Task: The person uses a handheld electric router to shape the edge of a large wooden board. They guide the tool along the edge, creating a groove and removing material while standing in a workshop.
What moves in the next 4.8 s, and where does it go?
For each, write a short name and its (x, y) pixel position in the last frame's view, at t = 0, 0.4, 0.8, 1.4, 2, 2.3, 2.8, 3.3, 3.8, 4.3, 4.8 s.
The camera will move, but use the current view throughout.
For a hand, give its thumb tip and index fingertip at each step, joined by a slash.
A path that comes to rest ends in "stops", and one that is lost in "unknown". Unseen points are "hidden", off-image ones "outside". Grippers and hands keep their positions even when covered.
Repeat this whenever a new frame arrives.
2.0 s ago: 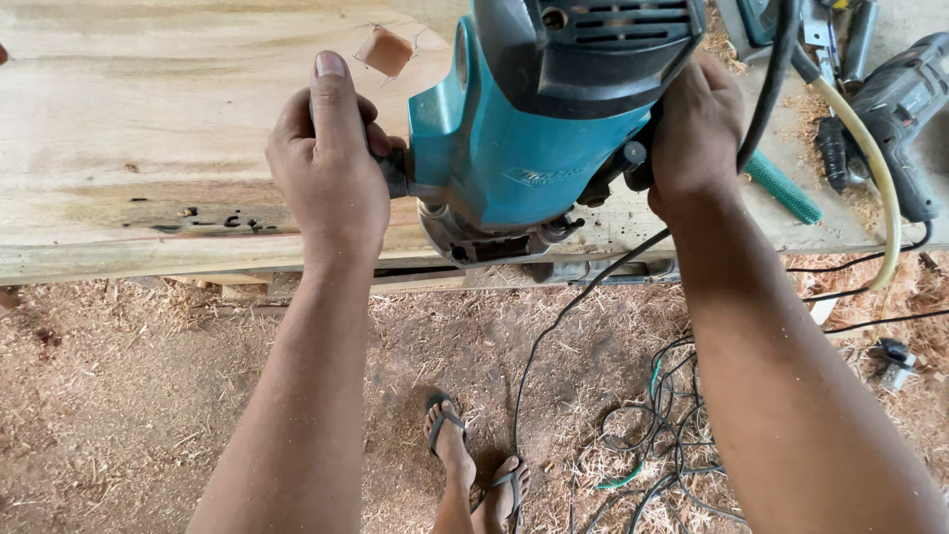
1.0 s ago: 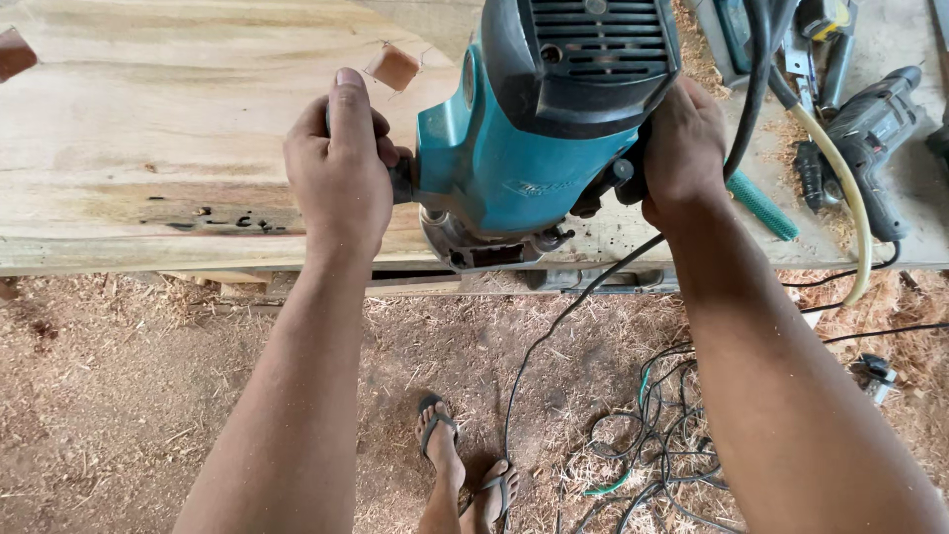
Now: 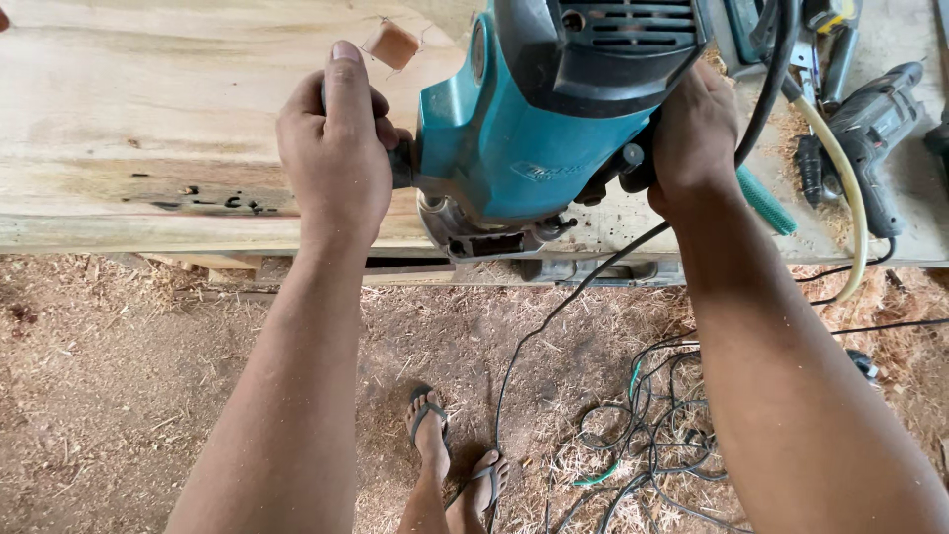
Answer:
left hand: (339, 50)/(379, 100) (336, 59)/(378, 107) (334, 57)/(374, 110) (334, 57)/(375, 112) (337, 63)/(378, 124) (337, 59)/(377, 115) (336, 63)/(378, 119) (332, 61)/(373, 114) (333, 58)/(375, 109) stops
right hand: (678, 37)/(651, 79) (676, 41)/(645, 68) (674, 53)/(639, 79) (669, 46)/(638, 73) (667, 56)/(631, 86) (661, 57)/(628, 90) (664, 58)/(630, 84) (665, 64)/(628, 83) (662, 50)/(631, 81) (672, 47)/(635, 69) (676, 56)/(644, 81)

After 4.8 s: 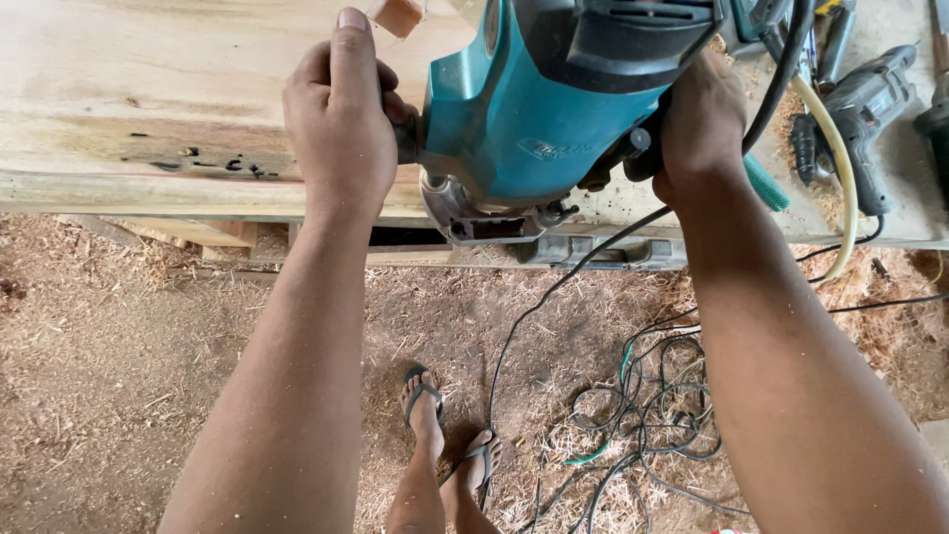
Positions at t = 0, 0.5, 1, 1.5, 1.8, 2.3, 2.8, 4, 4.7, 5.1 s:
right hand: (685, 33)/(652, 59) (687, 29)/(658, 68) (687, 38)/(662, 75) (687, 41)/(661, 72) (686, 49)/(660, 76) (707, 68)/(673, 87) (701, 62)/(674, 84) (693, 46)/(659, 76) (682, 58)/(651, 78) (684, 49)/(653, 78)

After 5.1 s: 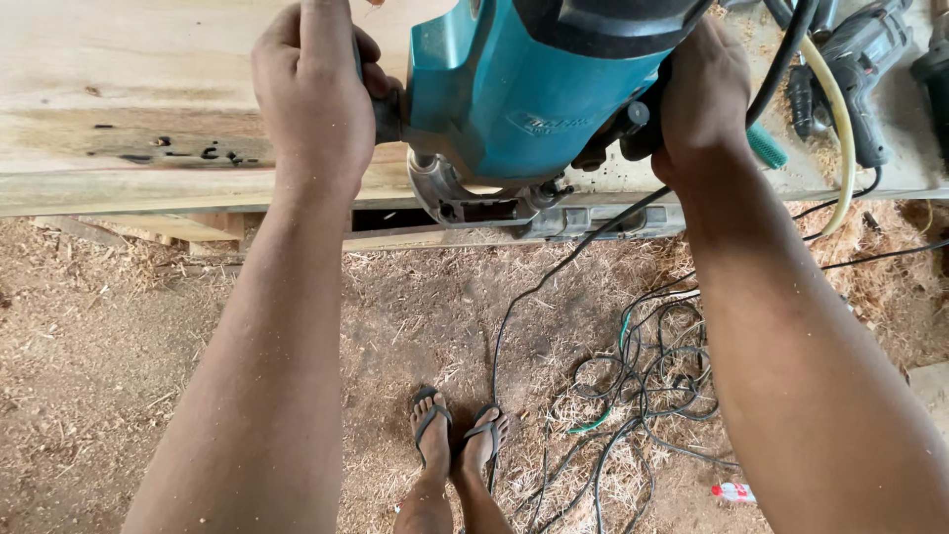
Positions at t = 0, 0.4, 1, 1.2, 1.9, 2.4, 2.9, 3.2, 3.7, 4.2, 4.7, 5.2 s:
teal and black electric router: (544, 62) (547, 70) (548, 67) (547, 67) (547, 71) (553, 59) (564, 48) (563, 54) (573, 50) (568, 63) (561, 57) (559, 67)
left hand: outside/(359, 58) outside/(362, 58) outside/(360, 56) outside/(359, 56) outside/(361, 57) outside/(360, 44) outside/(377, 28) outside/(396, 29) outside/(403, 30) outside/(398, 31) outside/(389, 33) outside/(391, 39)
right hand: outside/(650, 31) outside/(651, 28) (685, 3)/(648, 34) (686, 1)/(650, 40) (686, 8)/(649, 30) outside/(669, 29) outside/(684, 26) outside/(694, 24) (725, 6)/(698, 30) (721, 6)/(694, 27) (706, 6)/(687, 29) (709, 12)/(685, 20)

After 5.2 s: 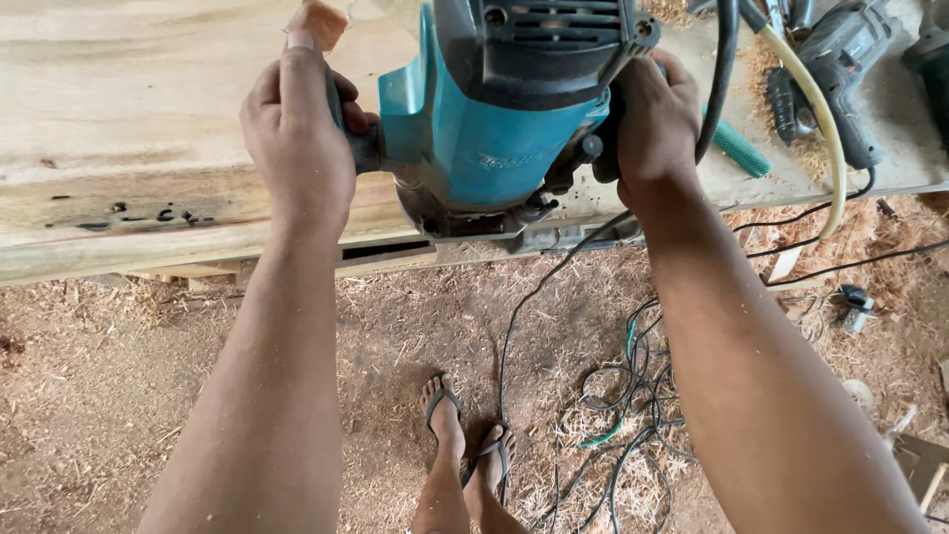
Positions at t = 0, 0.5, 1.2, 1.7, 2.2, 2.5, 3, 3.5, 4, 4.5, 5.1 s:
left hand: (295, 37)/(338, 94) (295, 38)/(338, 93) (299, 41)/(344, 92) (302, 42)/(343, 98) (305, 46)/(346, 105) (304, 50)/(348, 102) (305, 59)/(346, 111) (306, 56)/(347, 110) (303, 60)/(344, 111) (299, 64)/(340, 116) (295, 69)/(337, 114)
right hand: (637, 41)/(619, 48) (636, 39)/(616, 57) (635, 31)/(608, 60) (626, 50)/(606, 77) (629, 42)/(606, 65) (627, 46)/(605, 62) (624, 38)/(602, 65) (626, 38)/(602, 59) (626, 42)/(598, 59) (624, 40)/(602, 66) (621, 41)/(595, 68)

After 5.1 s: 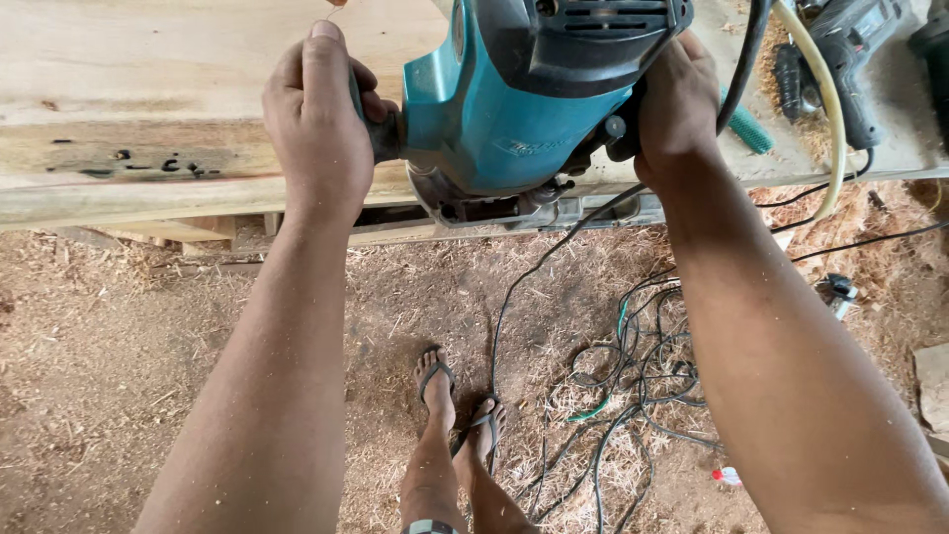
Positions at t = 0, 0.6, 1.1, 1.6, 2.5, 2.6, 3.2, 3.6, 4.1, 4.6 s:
right hand: (652, 13)/(622, 41) (650, 15)/(625, 36) (651, 33)/(632, 55) (667, 19)/(646, 41) (664, 22)/(643, 44) (664, 20)/(641, 40) (652, 12)/(625, 34) (655, 9)/(623, 20) (658, 11)/(627, 27) (668, 10)/(636, 25)

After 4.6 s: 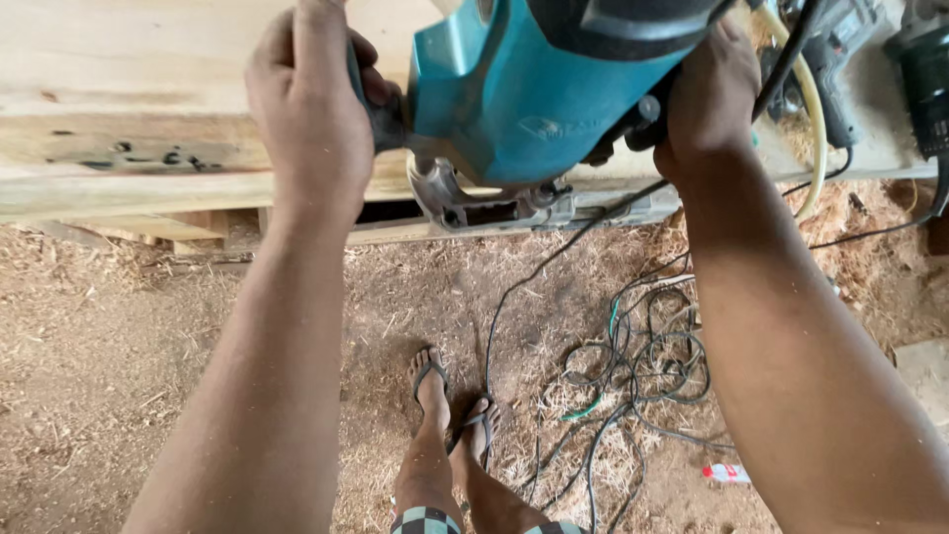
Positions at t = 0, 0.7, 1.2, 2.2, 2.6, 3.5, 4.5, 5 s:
teal and black electric router: (549, 67) (547, 67) (545, 74) (535, 74) (542, 67) (541, 102) (534, 92) (540, 79)
left hand: (317, 1)/(353, 65) outside/(369, 44) outside/(365, 49) outside/(360, 62) outside/(358, 56) (316, 30)/(364, 86) (315, 37)/(361, 93) (324, 2)/(358, 58)
right hand: outside/(659, 15) (697, 17)/(670, 43) (686, 21)/(663, 44) (669, 19)/(653, 44) (677, 13)/(651, 44) (656, 29)/(638, 45) (647, 22)/(620, 50) (658, 29)/(632, 57)

